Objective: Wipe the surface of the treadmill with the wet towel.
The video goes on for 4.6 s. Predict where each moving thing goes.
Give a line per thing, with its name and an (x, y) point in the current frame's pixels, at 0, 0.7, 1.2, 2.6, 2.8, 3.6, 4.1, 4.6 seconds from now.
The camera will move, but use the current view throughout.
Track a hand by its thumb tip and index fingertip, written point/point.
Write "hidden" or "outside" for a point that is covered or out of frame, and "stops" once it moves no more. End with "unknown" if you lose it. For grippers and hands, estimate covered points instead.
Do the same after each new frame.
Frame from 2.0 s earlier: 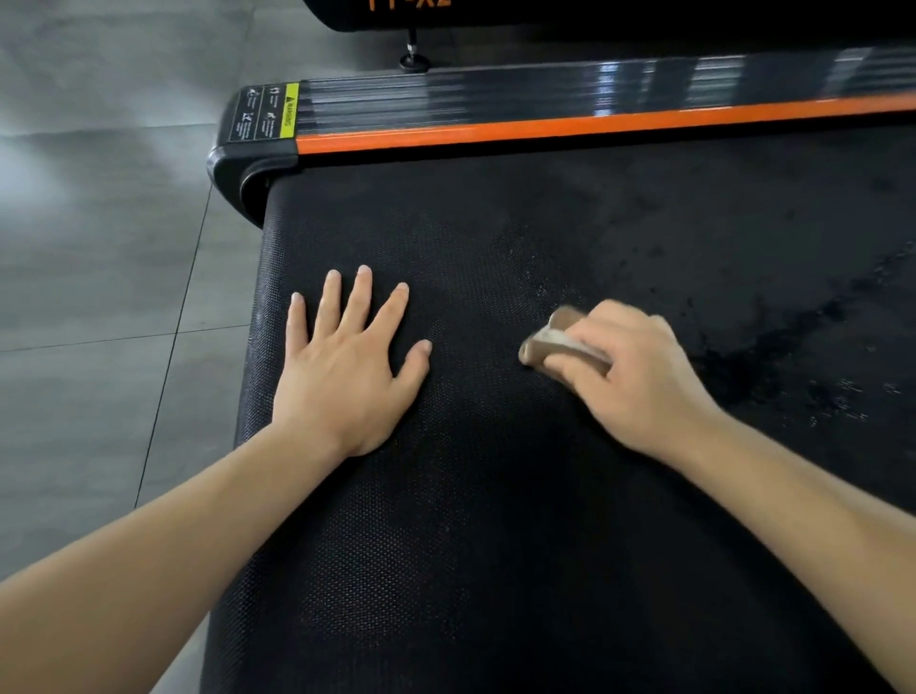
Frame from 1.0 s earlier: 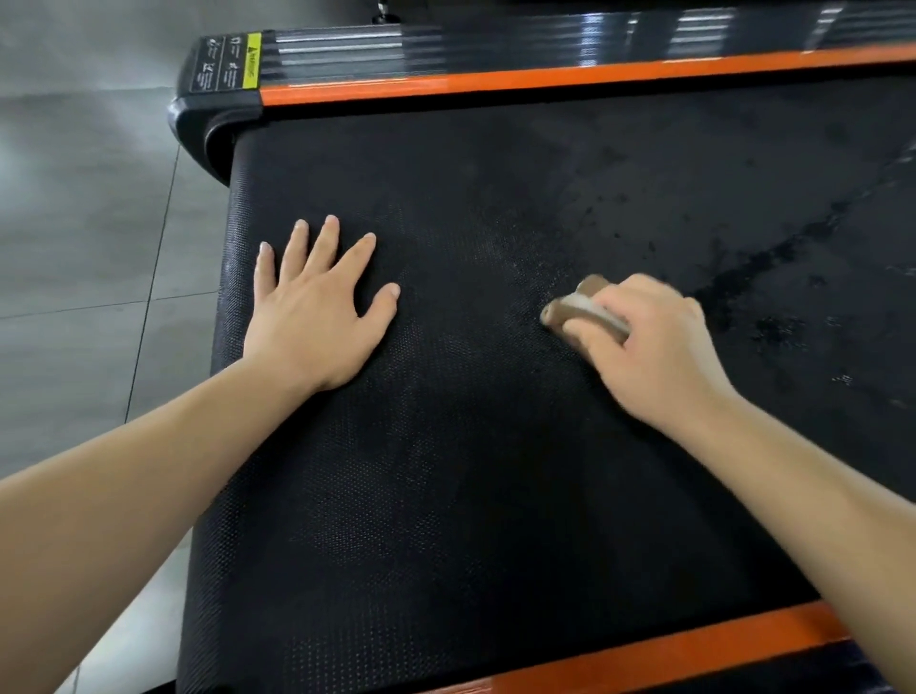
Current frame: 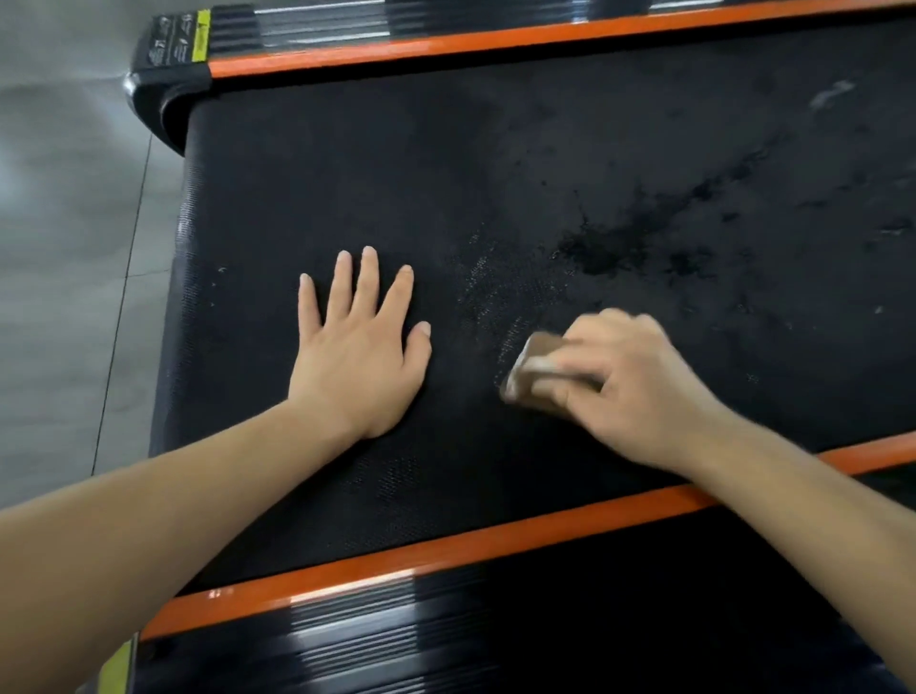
folded brown and white towel: (537, 372) (601, 362) (550, 352) (529, 185) (536, 162) (505, 101) (491, 93) (510, 58)
left hand: (417, 320)/(399, 264) (416, 321)/(396, 266) (460, 334)/(431, 279) (472, 238)/(446, 197) (481, 232)/(452, 191) (500, 217)/(464, 178) stops
right hand: (536, 377)/(529, 380) (597, 358)/(574, 367) (544, 351)/(531, 344) (521, 187)/(519, 182) (530, 151)/(524, 157) (496, 99)/(493, 102) (486, 90)/(483, 95) (507, 52)/(511, 60)

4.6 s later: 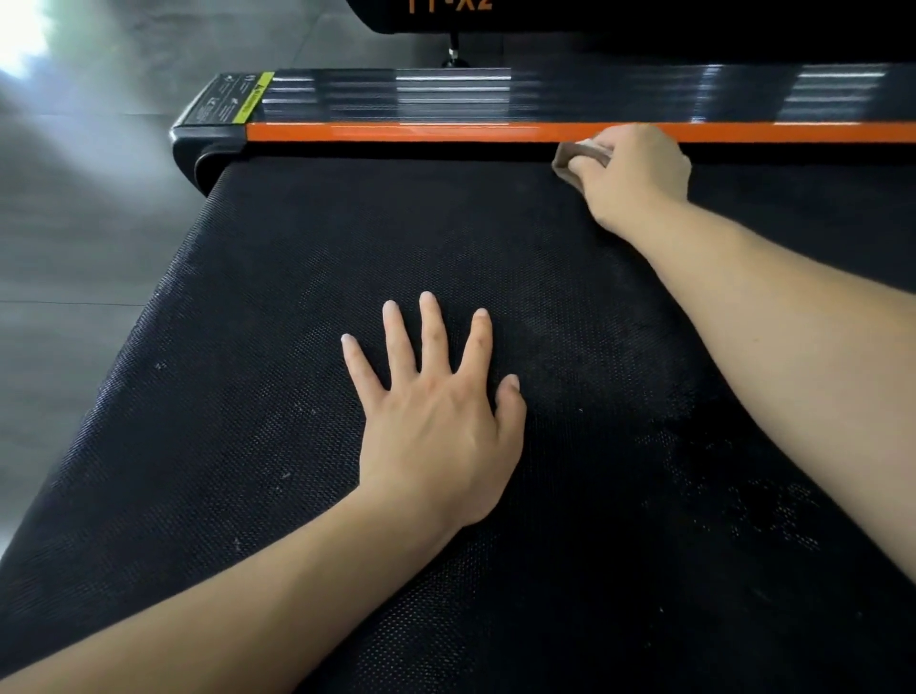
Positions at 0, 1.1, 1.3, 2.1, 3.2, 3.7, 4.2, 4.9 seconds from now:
folded brown and white towel: (577, 157) (616, 216) (649, 216) (657, 287) (716, 384) (649, 629) (744, 638) (873, 679)
left hand: (510, 372)/(477, 301) (512, 370)/(478, 301) (512, 371)/(478, 302) (513, 374)/(478, 304) (508, 374)/(476, 308) (550, 518)/(527, 415) (551, 509)/(524, 416) (627, 519)/(598, 428)
right hand: (572, 151)/(578, 159) (613, 207)/(607, 210) (642, 208)/(634, 204) (646, 286)/(637, 280) (706, 386)/(699, 370) (642, 686)/(623, 646) (761, 666)/(739, 641) (873, 689)/(806, 651)

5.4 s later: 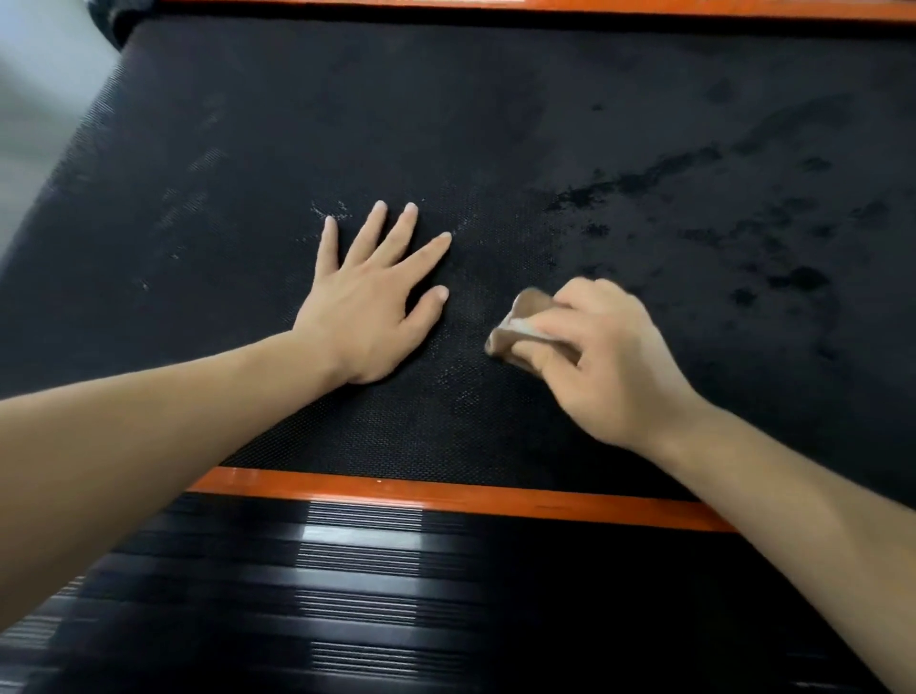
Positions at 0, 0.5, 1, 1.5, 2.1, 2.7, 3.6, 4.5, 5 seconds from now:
folded brown and white towel: (522, 329) (557, 221) (526, 207) (550, 159) (524, 143) (539, 88) (561, 32) (593, 69) (608, 91)
left hand: (441, 287)/(444, 234) (462, 281)/(454, 226) (464, 280)/(454, 225) (465, 282)/(456, 230) (476, 226)/(454, 175) stops
right hand: (519, 338)/(513, 337) (552, 217)/(550, 218) (522, 208)/(528, 207) (545, 147)/(548, 153) (514, 147)/(509, 145) (533, 83)/(534, 96) (560, 19)/(568, 33) (592, 66)/(590, 87) (601, 85)/(603, 84)

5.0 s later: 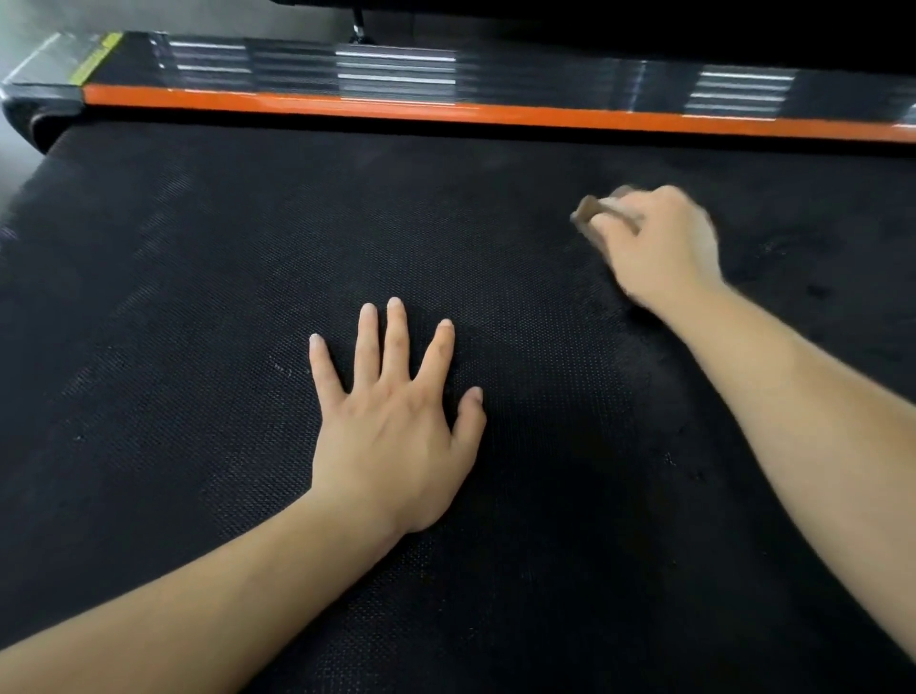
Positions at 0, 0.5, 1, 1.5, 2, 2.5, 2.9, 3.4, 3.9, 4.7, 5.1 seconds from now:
folded brown and white towel: (601, 215) (594, 300) (627, 314) (615, 457) (698, 492) outside outside (801, 532) (729, 507) (734, 329) (723, 283)
left hand: (476, 386)/(441, 315) (474, 384)/(441, 312) (472, 385)/(440, 314) (470, 384)/(438, 316) (470, 388)/(437, 319) (539, 456)/(524, 391) (560, 472)/(540, 397) (595, 479)/(562, 404) (596, 478)/(559, 407) (623, 376)/(590, 321) (623, 366)/(590, 302)
right hand: (595, 211)/(594, 206) (586, 304)/(573, 295) (624, 310)/(629, 298) (612, 475)/(606, 468) (700, 489)/(706, 517) outside outside (790, 512)/(821, 578) (729, 525)/(731, 532) (735, 324)/(729, 335) (716, 276)/(711, 297)

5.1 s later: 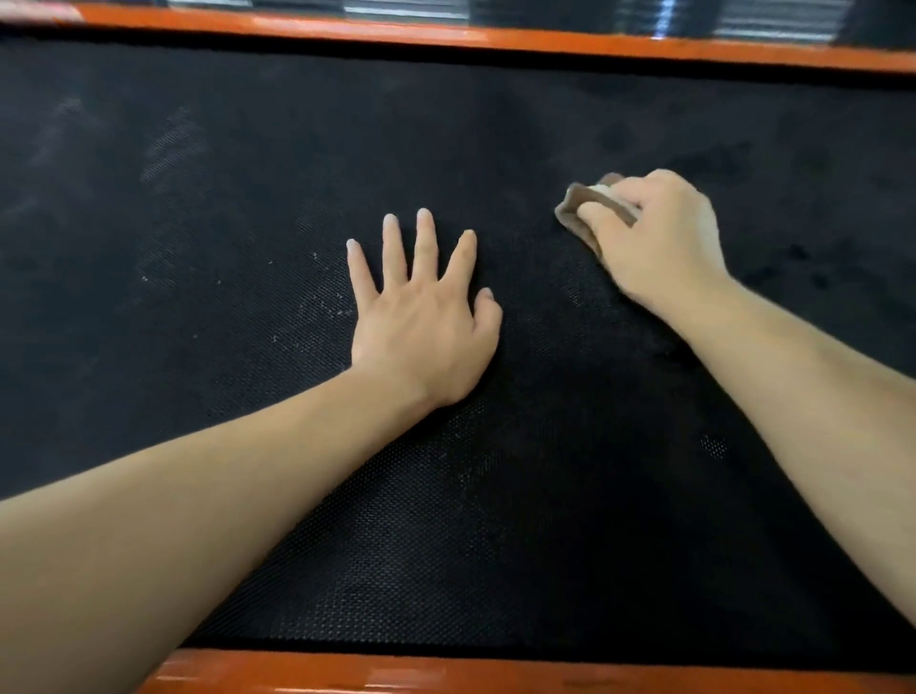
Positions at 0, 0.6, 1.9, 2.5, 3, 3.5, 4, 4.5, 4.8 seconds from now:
folded brown and white towel: (590, 205) (567, 174) (547, 78) (572, 86) (614, 86) (638, 121) (645, 155) (637, 243) (646, 289)
left hand: (482, 286)/(463, 224) (488, 279)/(468, 221) (523, 253)/(483, 192) (523, 252)/(483, 193) (523, 251)/(482, 192) (523, 250)/(481, 194) stops
right hand: (582, 197)/(581, 221) (564, 161)/(554, 167) (543, 62)/(544, 87) (572, 79)/(574, 91) (621, 83)/(624, 120) (634, 118)/(635, 132) (639, 151)/(637, 165) (632, 243)/(621, 241) (642, 299)/(616, 296)

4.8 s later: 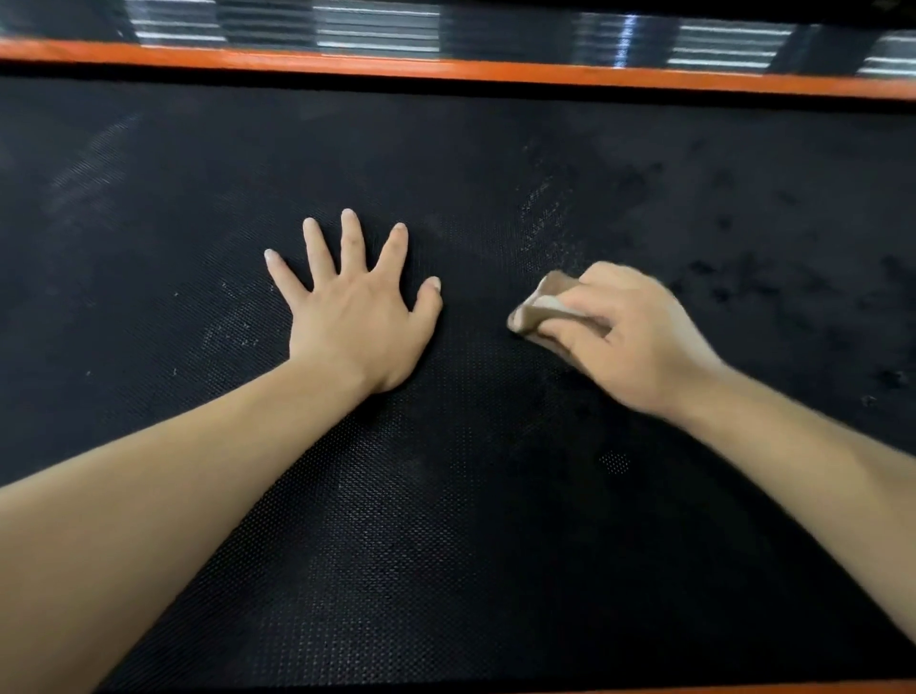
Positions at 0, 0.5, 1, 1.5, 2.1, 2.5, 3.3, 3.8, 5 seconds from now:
folded brown and white towel: (547, 310) (618, 285) (546, 477) (632, 455) (697, 570) (727, 462) (642, 279) (622, 232) (581, 134)
left hand: (430, 278)/(393, 224) (429, 282)/(392, 229) (470, 374)/(465, 313) (485, 387)/(464, 316) (487, 382)/(464, 321) (551, 357)/(524, 301) (548, 319)/(517, 258) (548, 293)/(516, 243) (559, 293)/(520, 234)
right hand: (539, 321)/(523, 317) (607, 276)/(604, 275) (543, 504)/(541, 494) (630, 462)/(604, 457) (706, 592)/(662, 564) (730, 462)/(702, 464) (639, 279)/(640, 289) (623, 233)/(632, 263) (585, 129)/(579, 146)

